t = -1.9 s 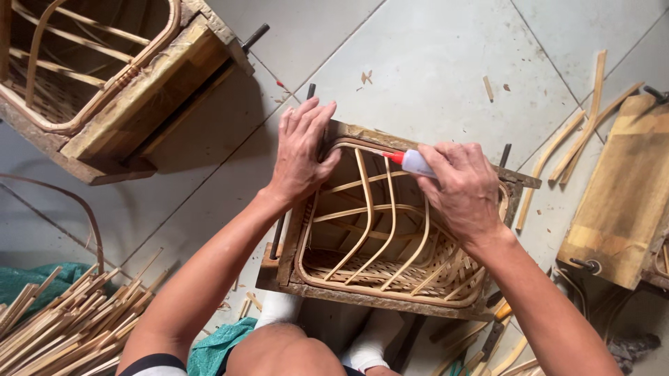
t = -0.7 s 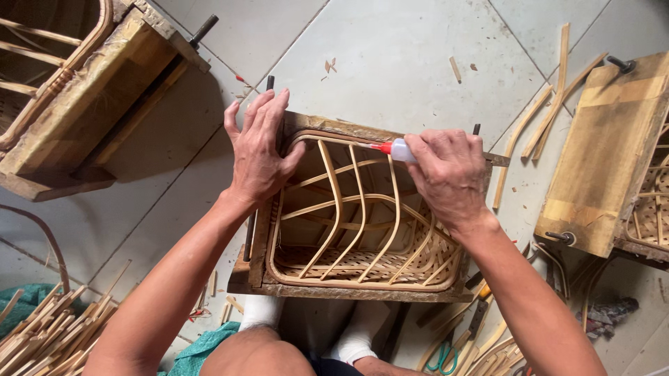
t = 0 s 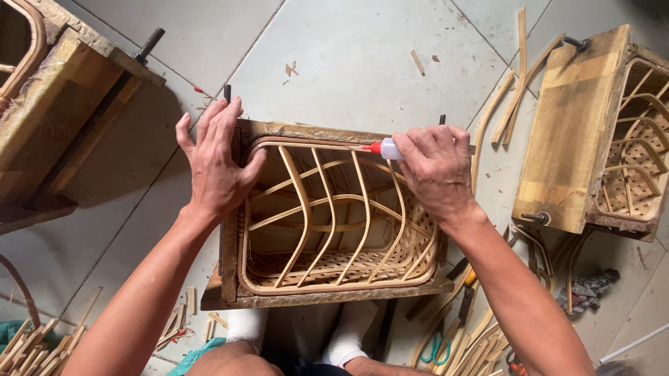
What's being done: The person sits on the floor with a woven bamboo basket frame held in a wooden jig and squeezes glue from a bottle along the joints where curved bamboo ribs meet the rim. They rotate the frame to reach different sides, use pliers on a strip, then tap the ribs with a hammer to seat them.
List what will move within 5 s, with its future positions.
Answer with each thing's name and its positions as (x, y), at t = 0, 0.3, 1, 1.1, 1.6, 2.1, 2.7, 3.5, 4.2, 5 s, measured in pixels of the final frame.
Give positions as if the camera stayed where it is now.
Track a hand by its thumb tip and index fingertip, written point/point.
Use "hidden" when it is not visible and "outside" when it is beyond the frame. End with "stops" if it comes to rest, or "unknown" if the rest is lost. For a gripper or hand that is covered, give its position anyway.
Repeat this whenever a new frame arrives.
white glue bottle with red nozzle: (392, 148) (438, 155) (432, 151) (431, 151) (434, 145) (476, 150) (490, 152) (484, 234) (472, 236) (462, 258)
woven bamboo basket in wooden jig: (337, 215) (339, 215) (342, 217) (342, 216) (341, 215) (341, 216) (344, 216) (355, 217) (345, 224) (339, 224)
left hand: (269, 146)/(241, 86) (269, 148)/(242, 90) (268, 152)/(245, 99) (268, 151)/(245, 99) (268, 150)/(245, 96) (272, 148)/(250, 96) (279, 147)/(259, 101) (301, 152)/(289, 107) (284, 159)/(277, 115) (280, 157)/(269, 117)
right hand: (398, 154)/(398, 137) (423, 172)/(439, 140) (434, 159)/(439, 135) (433, 157)/(437, 135) (441, 148)/(439, 131) (474, 154)/(481, 137) (498, 152)/(498, 139) (485, 233)/(472, 236) (472, 236)/(461, 238) (462, 257)/(453, 262)

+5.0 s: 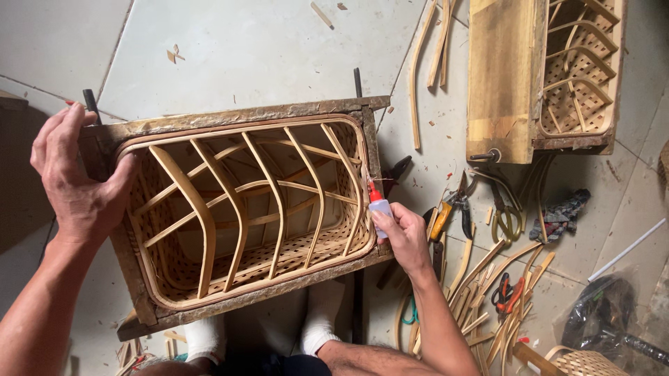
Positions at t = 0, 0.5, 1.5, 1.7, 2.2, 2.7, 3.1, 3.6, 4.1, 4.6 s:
white glue bottle with red nozzle: (380, 214) (385, 238) (383, 262) (384, 266) (395, 295) (375, 276) (371, 273) (348, 283) (331, 284) (292, 274)
woven bamboo basket in wooden jig: (249, 209) (246, 209) (239, 209) (240, 209) (243, 202) (250, 167) (256, 170) (262, 169) (261, 167) (252, 160)
left hand: (130, 152)/(82, 106) (121, 153)/(75, 106) (119, 153)/(80, 110) (121, 151)/(76, 109) (135, 133)/(77, 81) (156, 118)/(136, 81) (124, 234)/(78, 212) (137, 248)/(74, 233) (128, 246)/(81, 227) (119, 241)/(80, 226)
right hand: (378, 213)/(374, 221) (381, 237)/(377, 242) (383, 261)/(376, 266) (385, 264)/(377, 271) (389, 301)/(385, 286) (376, 287)/(378, 260) (375, 284)/(373, 259) (351, 292)/(350, 267) (334, 293)/(331, 269) (298, 287)/(291, 261)

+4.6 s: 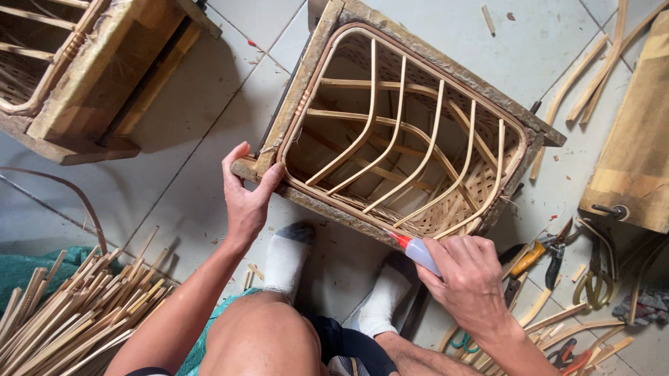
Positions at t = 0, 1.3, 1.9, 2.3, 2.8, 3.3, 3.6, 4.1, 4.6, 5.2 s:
white glue bottle with red nozzle: (420, 253) (356, 212) (337, 201) (343, 196) (304, 88) (274, 86) (273, 81) (272, 81) (287, 51) (315, 18)
woven bamboo basket in wooden jig: (397, 136) (396, 132) (397, 130) (396, 127) (389, 130) (387, 128) stops
left hand: (278, 169)/(246, 145) (274, 175)/(248, 140) (276, 176)/(247, 138) (274, 176)/(245, 138) (261, 158)/(248, 135) (260, 155)/(244, 133) stops
right hand: (420, 267)/(427, 241) (354, 224)/(360, 199) (334, 214)/(342, 194) (341, 210)/(347, 186) (315, 77)/(293, 60) (289, 81)/(267, 59) (283, 68)/(264, 50) (280, 73)/(274, 59) (298, 39)/(277, 25) outside

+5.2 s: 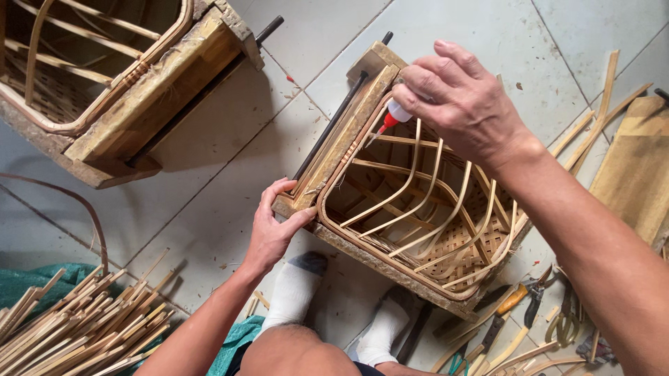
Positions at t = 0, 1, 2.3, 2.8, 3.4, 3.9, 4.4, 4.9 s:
white glue bottle with red nozzle: (400, 109) (405, 82) (404, 115) (385, 110) (395, 101) (422, 79) (418, 80) (497, 64)
woven bamboo basket in wooden jig: (419, 187) (423, 186) (434, 178) (426, 175) (427, 175) (428, 177) stops
left hand: (312, 211)/(295, 183) (312, 212)/(298, 183) (335, 170)/(296, 123) (332, 169)/(295, 123) (331, 170)/(295, 125) (328, 171)/(296, 128) (328, 172)/(295, 130) (324, 174)/(293, 133)
right hand: (412, 93)/(398, 88) (413, 67)/(409, 61) (423, 105)/(407, 91) (398, 105)/(388, 89) (407, 99)/(400, 82) (437, 65)/(426, 56) (427, 69)/(421, 57) (502, 69)/(506, 52)

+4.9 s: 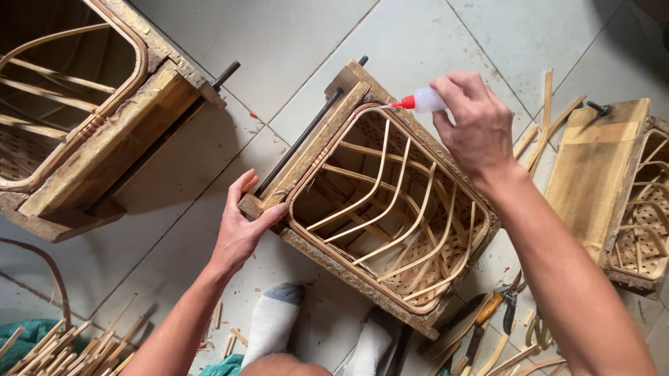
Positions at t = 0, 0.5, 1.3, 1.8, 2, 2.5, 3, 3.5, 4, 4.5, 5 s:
white glue bottle with red nozzle: (429, 99) (404, 99) (436, 131) (423, 148) (422, 147) (421, 148) (443, 169) (438, 163) (453, 175) (470, 189) (496, 208)
woven bamboo basket in wooden jig: (384, 205) (385, 203) (381, 204) (386, 212) (386, 213) (385, 212) (386, 214) stops
left hand: (283, 208)/(253, 170) (286, 207)/(257, 170) (281, 210)/(263, 193) (287, 237)/(270, 225) (288, 238)/(270, 226) (287, 238)/(270, 226) (287, 240)/(271, 229) stops
right hand: (434, 103)/(434, 89) (416, 89)/(410, 83) (435, 148)/(441, 122) (423, 163)/(429, 139) (425, 162)/(432, 138) (426, 161)/(432, 143) (448, 180)/(454, 164) (444, 173)/(450, 159) (458, 185)/(463, 172) (477, 199)/(482, 187) (500, 217)/(507, 204)

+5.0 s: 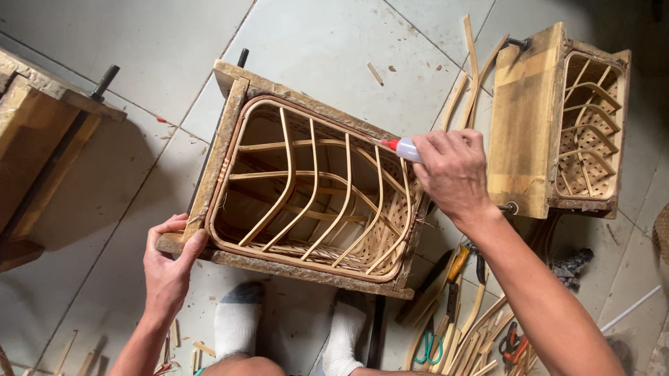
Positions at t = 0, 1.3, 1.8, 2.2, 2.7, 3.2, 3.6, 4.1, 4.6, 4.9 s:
white glue bottle with red nozzle: (409, 149) (466, 180) (421, 252) (424, 246) (416, 283) (418, 284) (409, 306) (411, 325) (416, 307) (412, 307)
left hand: (202, 236)/(186, 225) (199, 238)/(180, 222) (199, 238)/(179, 223) (204, 234)/(185, 219) (203, 238)/(181, 219) (203, 238)/(180, 219) (205, 238)/(181, 220) (225, 279)/(230, 286) (284, 279)/(284, 284) (283, 279)/(282, 285)
right hand: (416, 158)/(417, 142) (463, 192)/(471, 176) (426, 254)/(415, 254) (427, 245)/(417, 253) (418, 283)/(409, 290) (422, 286)/(410, 291) (413, 307)/(399, 310) (407, 332)/(404, 321) (421, 320)/(425, 292) (418, 323)/(420, 296)

